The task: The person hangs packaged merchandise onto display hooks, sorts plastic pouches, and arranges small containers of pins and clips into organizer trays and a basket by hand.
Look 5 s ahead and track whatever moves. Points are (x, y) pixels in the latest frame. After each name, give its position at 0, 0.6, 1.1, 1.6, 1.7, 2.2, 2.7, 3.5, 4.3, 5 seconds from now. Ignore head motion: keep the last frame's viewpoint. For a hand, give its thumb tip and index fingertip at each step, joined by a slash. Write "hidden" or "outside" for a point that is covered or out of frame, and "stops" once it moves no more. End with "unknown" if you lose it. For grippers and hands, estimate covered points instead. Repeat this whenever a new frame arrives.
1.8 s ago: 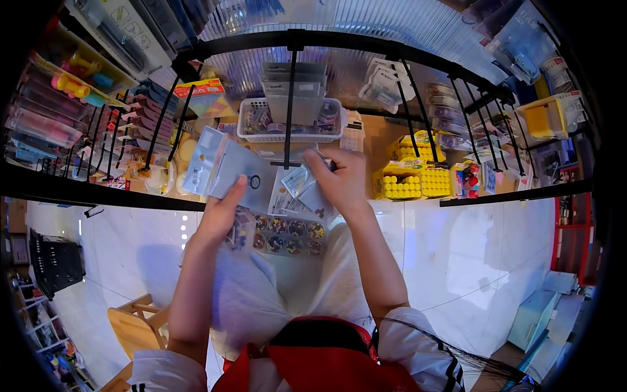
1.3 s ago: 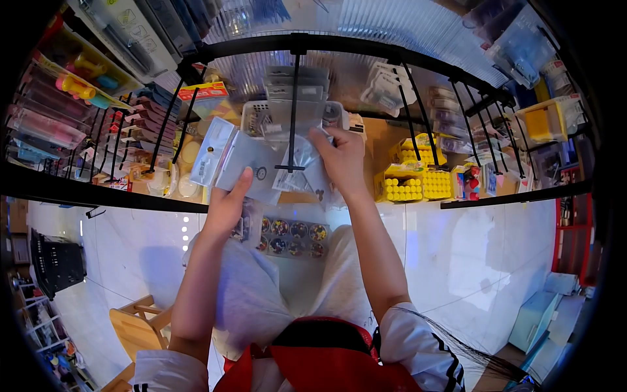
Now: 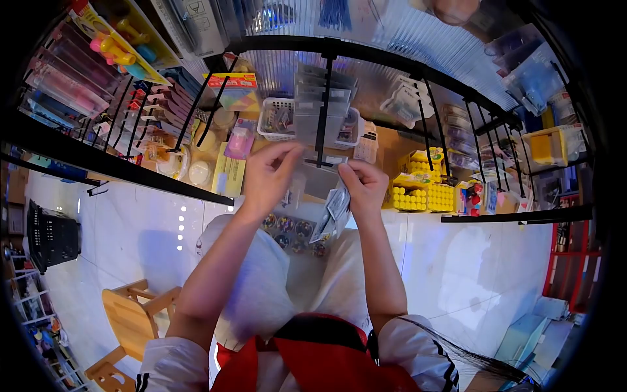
grey plastic pouch with ring print: (315, 177) (320, 124) (321, 131) (321, 131) (321, 131) (321, 131) hidden hidden hidden hidden
bunch of clear plastic pouches: (333, 213) (335, 162) (328, 175) (371, 211) (368, 216) (329, 192) (335, 170) (362, 166) (335, 172) (314, 165)
grey plastic pouch with barcode: hidden hidden hidden (312, 182) (317, 186) (315, 174) (322, 138) (321, 132) hidden hidden
clear rectangular box of pins: (291, 193) (290, 156) (300, 230) (285, 225) (286, 227) (292, 201) (297, 172) (283, 211) (293, 190) (290, 189)
left hand: (298, 148)/(298, 143) (300, 107)/(299, 104) (328, 189)/(326, 187) (309, 178)/(309, 188) (314, 181)/(312, 192) (299, 150)/(302, 149) (305, 121)/(306, 122) (298, 161)/(299, 175) (295, 142)/(293, 142) (297, 145)/(296, 141)
right hand: (339, 168)/(338, 165) (350, 125)/(347, 122) (344, 164)/(344, 165) (393, 174)/(384, 168) (382, 172)/(373, 169) (340, 157)/(338, 157) (348, 135)/(346, 135) (362, 157)/(357, 154) (354, 141)/(355, 141) (337, 152)/(340, 151)

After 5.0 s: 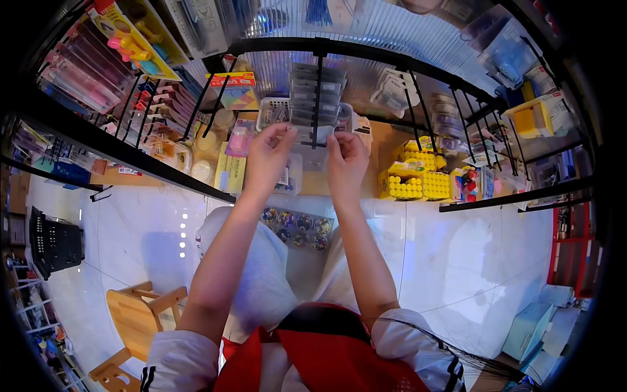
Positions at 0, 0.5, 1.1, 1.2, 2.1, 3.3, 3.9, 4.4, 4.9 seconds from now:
bunch of clear plastic pouches: (311, 152) (312, 133) (312, 133) (312, 133) (312, 133) (312, 133) (312, 133) hidden hidden
clear rectangular box of pins: (289, 174) (286, 167) (222, 171) (217, 175) (206, 181) (401, 229) (411, 219) (349, 227) (347, 230)
multicoloured paper packet with red header: (235, 90) (235, 90) (235, 90) (233, 90) (221, 134) (221, 134) (221, 134) hidden hidden
left hand: (294, 133)/(293, 130) (268, 121)/(270, 114) (191, 157)/(201, 142) (186, 158)/(195, 144) (179, 160)/(190, 147) (351, 185)/(350, 185) (320, 160)/(320, 157) (318, 206)/(327, 201) (252, 248)/(252, 240)
right hand: (331, 138)/(333, 138) (348, 142)/(361, 130) (243, 111)/(260, 91) (242, 102)/(251, 93) (246, 72)/(249, 70) (401, 221)/(406, 217) (404, 217)/(405, 209) (350, 230)/(349, 221) (346, 199)/(347, 185)

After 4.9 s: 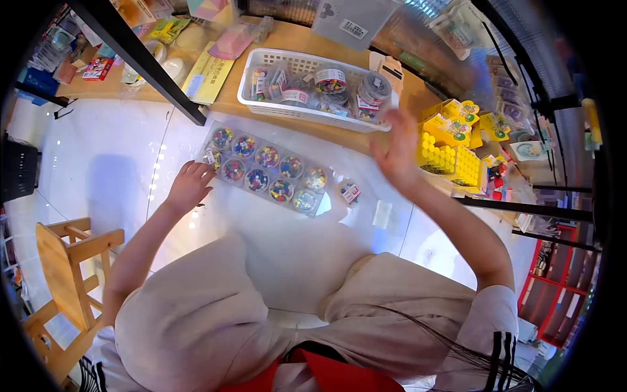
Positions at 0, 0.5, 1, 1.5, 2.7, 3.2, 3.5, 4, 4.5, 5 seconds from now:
round tub of metal clips: (374, 88) (394, 78) (234, 174) (237, 184) (322, 184) (336, 179) (350, 177) (343, 172) (351, 167) (351, 167)
round tub of coloured push pins: (330, 80) (330, 80) (330, 80) (330, 80) (330, 80) (345, 82) (273, 176) (268, 180) (276, 182) hidden
left hand: (210, 188)/(213, 176) (228, 203)/(230, 195) (218, 201)/(212, 183) (237, 201)/(230, 175) (239, 164)/(244, 146) (340, 88)/(352, 68) (271, 184)/(272, 169) (259, 168)/(269, 159) (277, 200)/(285, 165) (249, 141)/(252, 118)
right hand: (370, 139)/(380, 116) (382, 76)/(407, 67) (230, 186)/(243, 157) (238, 199)/(244, 170) (328, 194)/(317, 173) (332, 198)/(331, 170) (341, 186)/(354, 164) (338, 171)/(348, 155) (299, 203)/(300, 171) (327, 199)/(325, 170)

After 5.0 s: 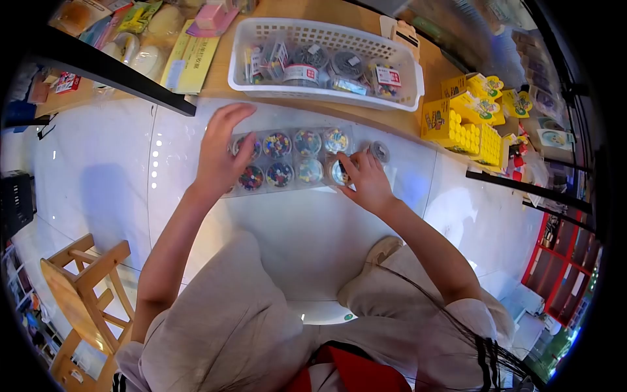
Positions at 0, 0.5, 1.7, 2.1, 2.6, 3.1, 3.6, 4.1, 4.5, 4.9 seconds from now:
small box of coloured pins with red label: (277, 59) hidden (237, 135) (244, 161) (257, 163) (227, 160) (212, 166) stops
small clear box of coloured pins: (349, 87) hidden (314, 123) (233, 145) (242, 147) (239, 167) hidden hidden hidden hidden
small box of coloured pins with red label: (387, 80) (387, 80) (387, 80) (387, 80) (389, 59) hidden hidden hidden hidden hidden
small box of coloured pins with barcode: (255, 63) (255, 63) (255, 63) (255, 63) (255, 63) (255, 63) (380, 36) hidden hidden hidden
round tub of metal clips with red label: (301, 74) (301, 74) (301, 74) (301, 74) (301, 74) (301, 74) (301, 74) (297, 74) (310, 63) (296, 68)
left hand: (250, 136)/(251, 108) (278, 69)/(285, 33) (217, 114)/(229, 106) (225, 138)/(245, 131) (236, 143)/(252, 126) (225, 154)/(232, 140) (216, 168)/(206, 144) (217, 163)/(206, 140) (222, 169)/(206, 142) (224, 172)/(208, 144)
right hand: (345, 187)/(341, 155) (334, 95)/(350, 64) (309, 130)/(309, 107) (277, 144)/(278, 115) (362, 71)/(399, 45) (267, 73)/(298, 44) (374, 42)/(387, 26) (285, 80)/(306, 69) (317, 47)/(312, 45) (286, 65)/(308, 78)

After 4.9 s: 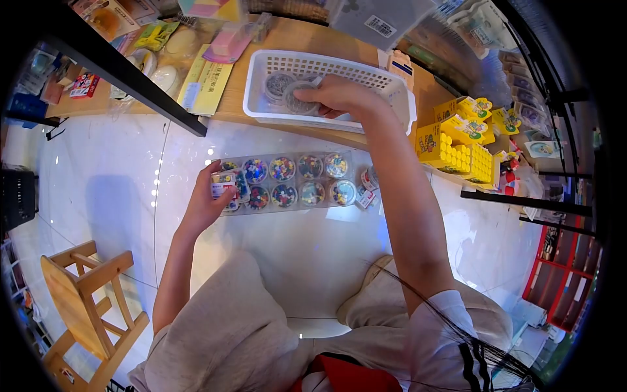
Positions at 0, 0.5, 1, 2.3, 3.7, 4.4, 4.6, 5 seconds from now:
small box of coloured pins with red label: (224, 183) (226, 184) (228, 185) (244, 191) (262, 194) stops
round tub of metal clips with red label: (302, 97) (293, 104) (293, 110) (307, 103) stops
round tub of metal clips: hidden hidden hidden (327, 84) (337, 76) (355, 99) (353, 100) (332, 88)
left hand: (233, 189)/(219, 163) (236, 190)/(222, 164) (236, 190)/(223, 163) (255, 202)/(242, 166) (263, 206)/(267, 169) (264, 203)/(273, 175) stops
right hand: (294, 94)/(312, 107) (291, 91)/(304, 106) (283, 114)/(306, 107) (331, 98)/(323, 81) (345, 90)/(325, 69) (365, 104)/(363, 94) (361, 106)/(361, 99) (339, 91)/(339, 86)

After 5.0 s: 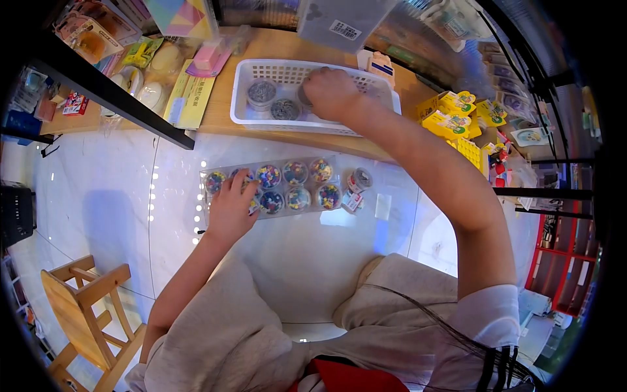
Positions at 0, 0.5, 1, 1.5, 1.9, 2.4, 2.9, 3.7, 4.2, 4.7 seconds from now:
small box of coloured pins with barcode: hidden hidden hidden hidden (341, 123) (302, 201) stops
right hand: (317, 97)/(317, 92) (313, 111)/(330, 92) (371, 128)/(369, 115) (373, 128)/(368, 118) (367, 132)/(359, 116) (338, 128)/(339, 113) (341, 119)/(343, 97) (359, 114)/(364, 95) (313, 105)/(323, 98) (342, 109)/(347, 113)

